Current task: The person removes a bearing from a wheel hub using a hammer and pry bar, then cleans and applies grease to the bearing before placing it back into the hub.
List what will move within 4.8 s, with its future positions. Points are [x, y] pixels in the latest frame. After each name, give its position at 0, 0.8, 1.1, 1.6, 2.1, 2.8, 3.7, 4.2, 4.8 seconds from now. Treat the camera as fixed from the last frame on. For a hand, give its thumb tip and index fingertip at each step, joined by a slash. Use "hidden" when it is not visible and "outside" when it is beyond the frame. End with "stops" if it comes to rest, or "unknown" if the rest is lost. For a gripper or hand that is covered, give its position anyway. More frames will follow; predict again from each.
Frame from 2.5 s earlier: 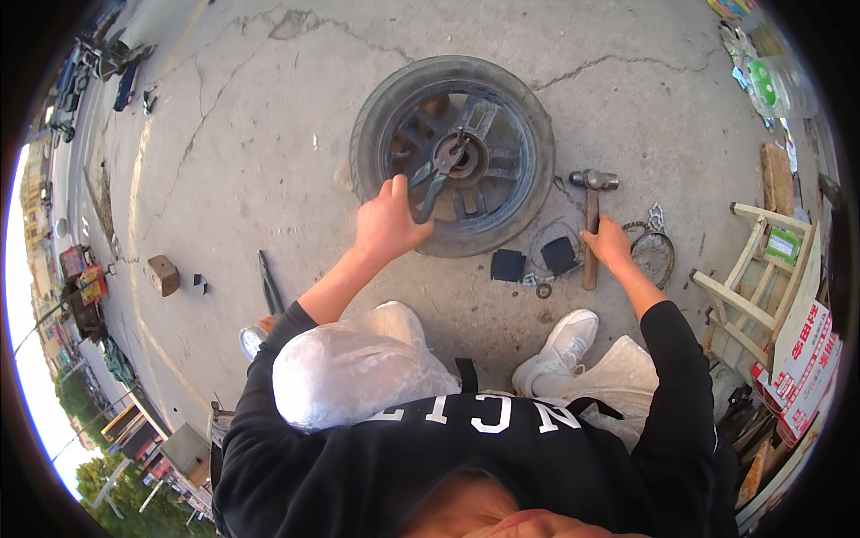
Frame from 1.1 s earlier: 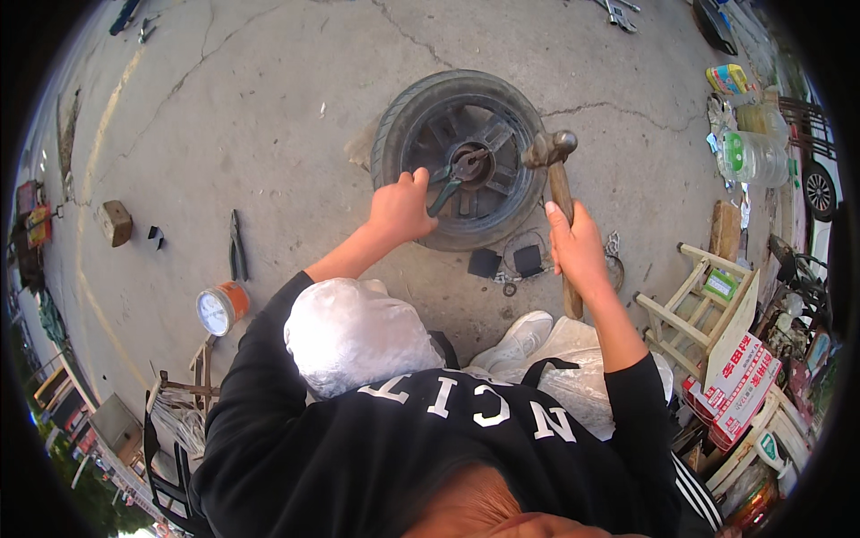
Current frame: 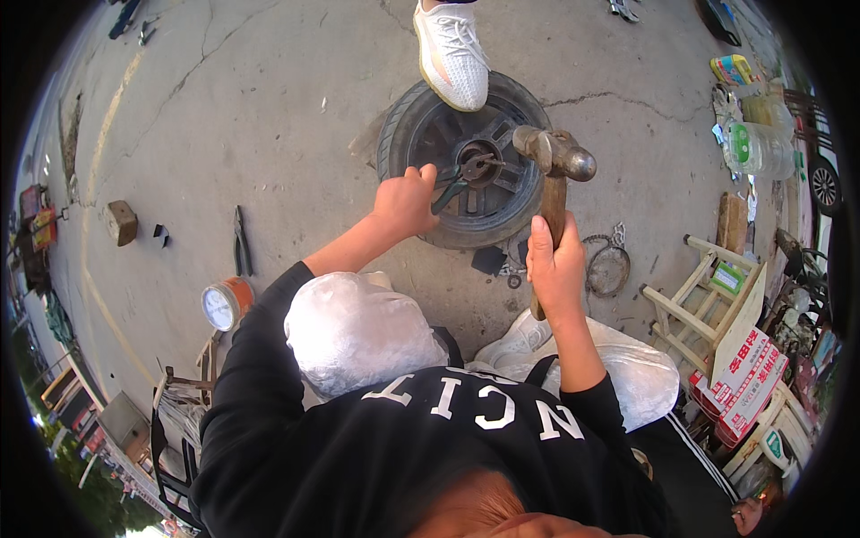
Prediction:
ball-peen hammer with wooden handle: [554, 202] [541, 220] [535, 212] [544, 230] [617, 216] [573, 247] [552, 247] [534, 248] [528, 252]
thin metal rod: [490, 161] [490, 156] [487, 156] [491, 159] [493, 157] [479, 175] [492, 166] [493, 156] [491, 166]
left hand: [429, 216]/[421, 181] [427, 211]/[419, 177] [429, 209]/[422, 177] [429, 214]/[421, 179] [426, 209]/[422, 175] [412, 211]/[413, 175] [422, 203]/[425, 165] [428, 204]/[423, 168] [423, 197]/[420, 159]
right hand: [539, 217]/[539, 226] [528, 225]/[529, 235] [519, 217]/[524, 228] [534, 232]/[533, 244] [596, 208]/[580, 217] [538, 232]/[527, 245] [515, 241]/[511, 249] [508, 240]/[498, 254] [509, 250]/[496, 267]

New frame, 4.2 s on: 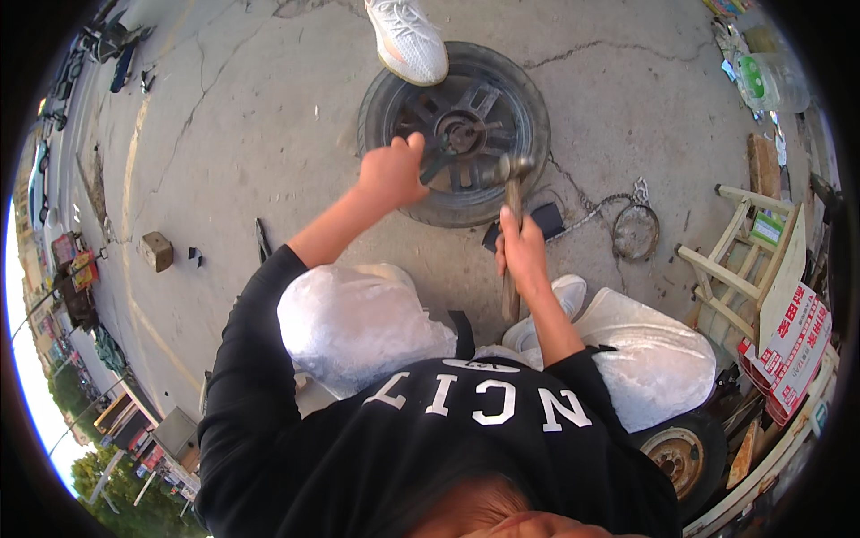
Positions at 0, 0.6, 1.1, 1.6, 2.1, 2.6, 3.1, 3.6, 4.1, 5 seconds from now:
ball-peen hammer with wooden handle: [513, 210] [509, 219] [510, 185] [500, 192] [519, 201] [587, 193] [573, 208] stops
green-handled pliers: [438, 155] [447, 156] [432, 153] [434, 151] [443, 160] [425, 146] [308, 238] [377, 213] [382, 214] [371, 223]
thin metal rod: [480, 128] [479, 136] [458, 127] [457, 127] [472, 135] [452, 118] [302, 198] [357, 181] stops
thick steel punch bar: hidden hidden [768, 388] [768, 388] [768, 388] [768, 388] [768, 388] [768, 388] [715, 294] [504, 135]
left hand: [421, 188]/[410, 153] [417, 182]/[405, 145] [413, 193]/[404, 161] [419, 190]/[408, 158] [423, 193]/[411, 162] [413, 192]/[394, 158] [317, 250]/[323, 247] [381, 219]/[388, 221] [382, 224]/[392, 221] [365, 235]/[382, 224]
right hand: [504, 210]/[500, 226] [507, 220]/[499, 240] [512, 190]/[501, 207] [503, 202]/[507, 217] [513, 209]/[526, 211] [585, 180]/[580, 195] [594, 190]/[601, 194] [752, 291]/[738, 237] [730, 312]/[733, 292] [496, 141]/[502, 130]

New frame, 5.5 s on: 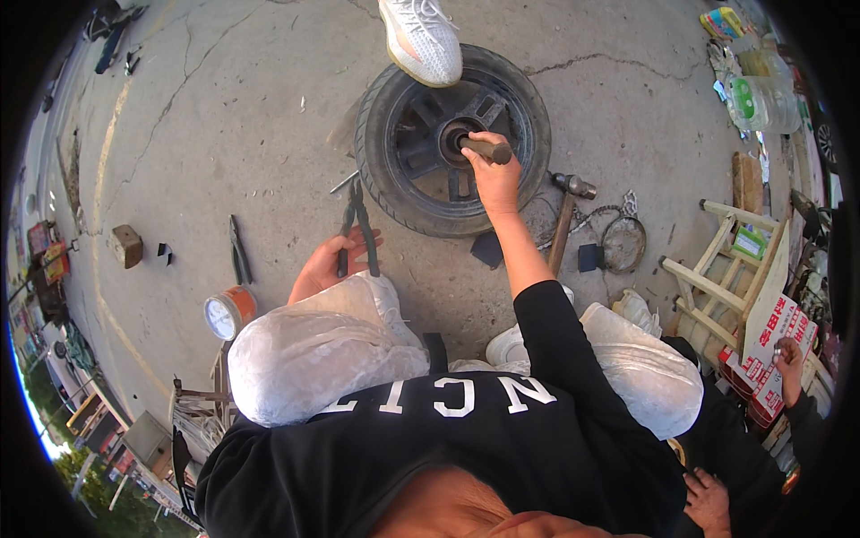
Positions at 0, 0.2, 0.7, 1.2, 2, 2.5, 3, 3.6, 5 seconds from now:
ball-peen hammer with wooden handle: [564, 217] [564, 217] [564, 217] [564, 217] [564, 217] [564, 217] [572, 222] [552, 190] [602, 198]
green-handled pliers: [356, 226] [350, 223] [381, 208] [448, 206] [446, 172] [428, 166] [432, 162] [424, 148] [430, 147]
thick steel punch bar: [484, 148] [479, 148] [483, 146] [486, 147] [486, 147] [474, 171] [484, 161] [467, 134] [481, 135]
left hand: [351, 243]/[370, 227] [343, 248]/[364, 226] [371, 233]/[392, 214] [424, 231]/[428, 231] [426, 232]/[433, 161] [381, 199]/[415, 149] [395, 198]/[408, 136] [409, 172]/[407, 119] [411, 179]/[414, 126]
right hand: [465, 150]/[478, 134] [463, 147]/[478, 134] [473, 151]/[487, 138] [455, 235]/[455, 226] [440, 188]/[438, 181] [553, 201]/[551, 206] [559, 234]/[577, 233] [535, 206]/[536, 202] [609, 202]/[571, 210]

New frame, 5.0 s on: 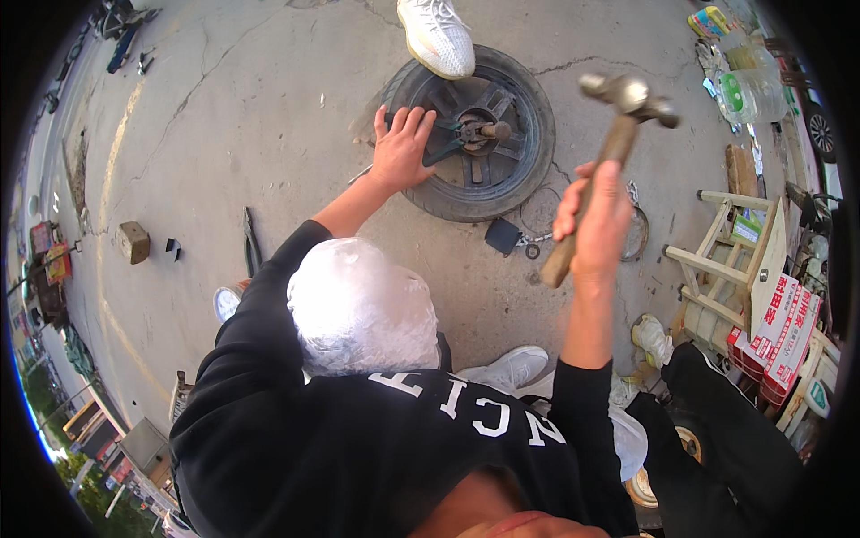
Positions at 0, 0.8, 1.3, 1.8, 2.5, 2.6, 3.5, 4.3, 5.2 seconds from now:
ball-peen hammer with wooden handle: [609, 159] [668, 220] [729, 246] [727, 236] [631, 203] [606, 219] [575, 243] stops
green-handled pliers: [447, 137] [455, 140] [453, 143] [453, 142] [454, 140] [455, 141] [451, 139] [453, 110] [254, 247]
thick steel punch bar: [492, 130] [502, 136] [502, 137] [500, 137] [492, 131] [493, 134] [481, 129] [492, 91] [277, 212]
left hand: [429, 168]/[433, 117] [434, 171]/[440, 119] [434, 172]/[438, 119] [433, 169]/[438, 119] [434, 166]/[443, 116] [434, 170]/[445, 119] [423, 160]/[447, 119] [442, 152]/[439, 102] [265, 260]/[262, 247]
right hand: [615, 162]/[582, 175] [654, 240]/[615, 192] [736, 270]/[688, 192] [761, 273]/[711, 197] [634, 199]/[612, 207] [612, 212]/[591, 222] [558, 243]/[569, 254] [553, 242]/[564, 254] [559, 243]/[573, 246]

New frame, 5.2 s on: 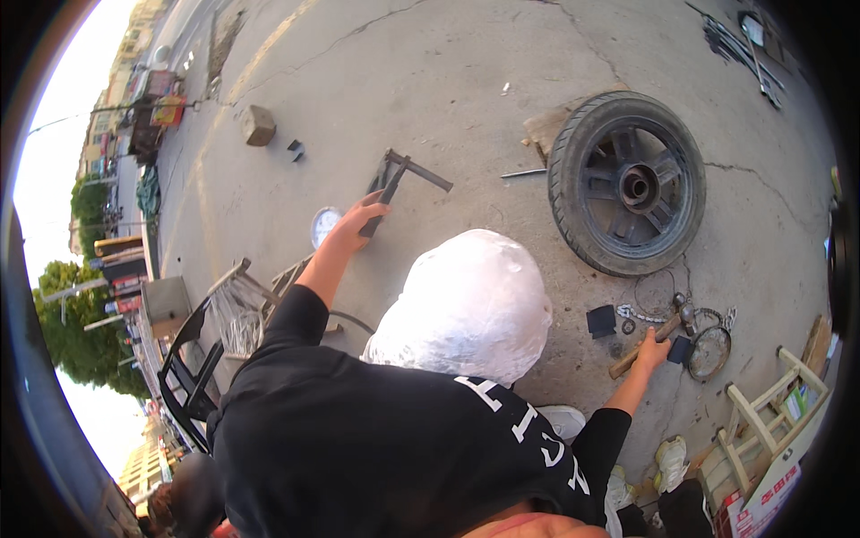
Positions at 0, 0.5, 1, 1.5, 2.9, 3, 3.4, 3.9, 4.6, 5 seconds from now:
ball-peen hammer with wooden handle: [660, 335] [684, 344] [674, 368] [671, 367] [652, 377] stops
green-handled pliers: [382, 191] [664, 193] [664, 310] [678, 324] [638, 339] stops
grey spoked wheel with tire: [629, 183] [629, 183] [629, 183] [629, 183] [631, 184] [631, 183] [623, 199] [620, 197] [484, 136] [467, 137]
thick steel punch bar: [419, 171] [705, 207] [693, 315] stops
long wooden block: [546, 133] hidden hidden hidden [573, 112] [567, 108] [609, 71] [598, 61] stops
left hand: [388, 208]/[387, 195] [657, 203]/[655, 197] [666, 316]/[660, 306] [671, 340]/[663, 336] [542, 156]/[546, 105] [532, 142]/[541, 94] [573, 100]/[573, 57] [588, 114]/[584, 134] [408, 131]/[419, 135] [402, 126]/[412, 134]
right hand: [651, 325]/[660, 335] [672, 331]/[666, 336] [670, 353]/[665, 354] [673, 354]/[667, 356] [630, 262]/[613, 253] [638, 265]/[620, 256] [642, 280]/[628, 273] [639, 275]/[623, 269] [536, 180]/[539, 183] [507, 180]/[514, 195]

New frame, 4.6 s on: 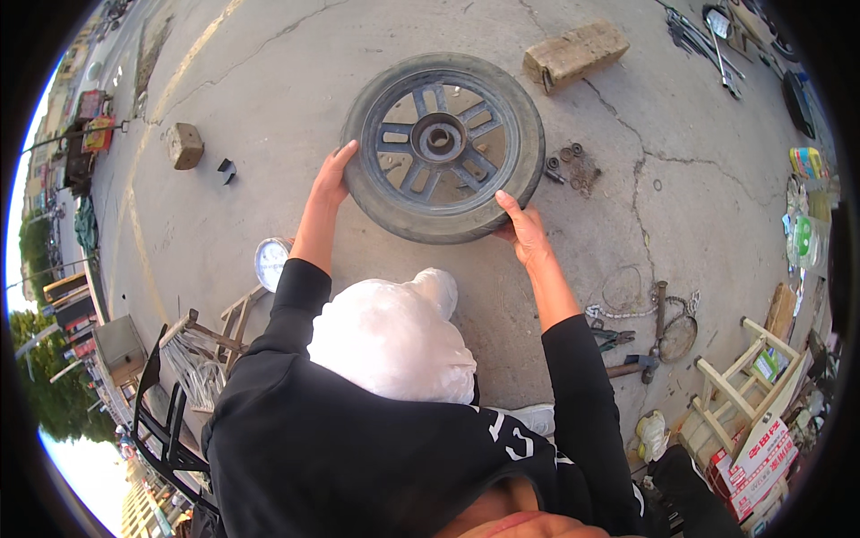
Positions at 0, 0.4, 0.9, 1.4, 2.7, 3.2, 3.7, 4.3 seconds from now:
grey spoked wheel with tire: [442, 145] [420, 144] stops
small round bearing: [552, 164] [552, 164] [552, 164] [552, 164] [558, 201] [556, 205] [544, 206] [547, 205]
left hand: [353, 141]/[364, 143] [344, 134]/[354, 140] [390, 110]/[381, 102] [537, 163]/[542, 158] [547, 206]/[564, 190] [543, 212]/[562, 194] [545, 226]/[549, 202] [501, 246]/[526, 239]
right hand: [502, 194]/[499, 191] [466, 191]/[471, 204] [494, 248]/[491, 258] [520, 281]/[515, 287] [557, 257]/[549, 260] [551, 255]/[545, 256] [547, 276]/[540, 280] [627, 282]/[623, 285]

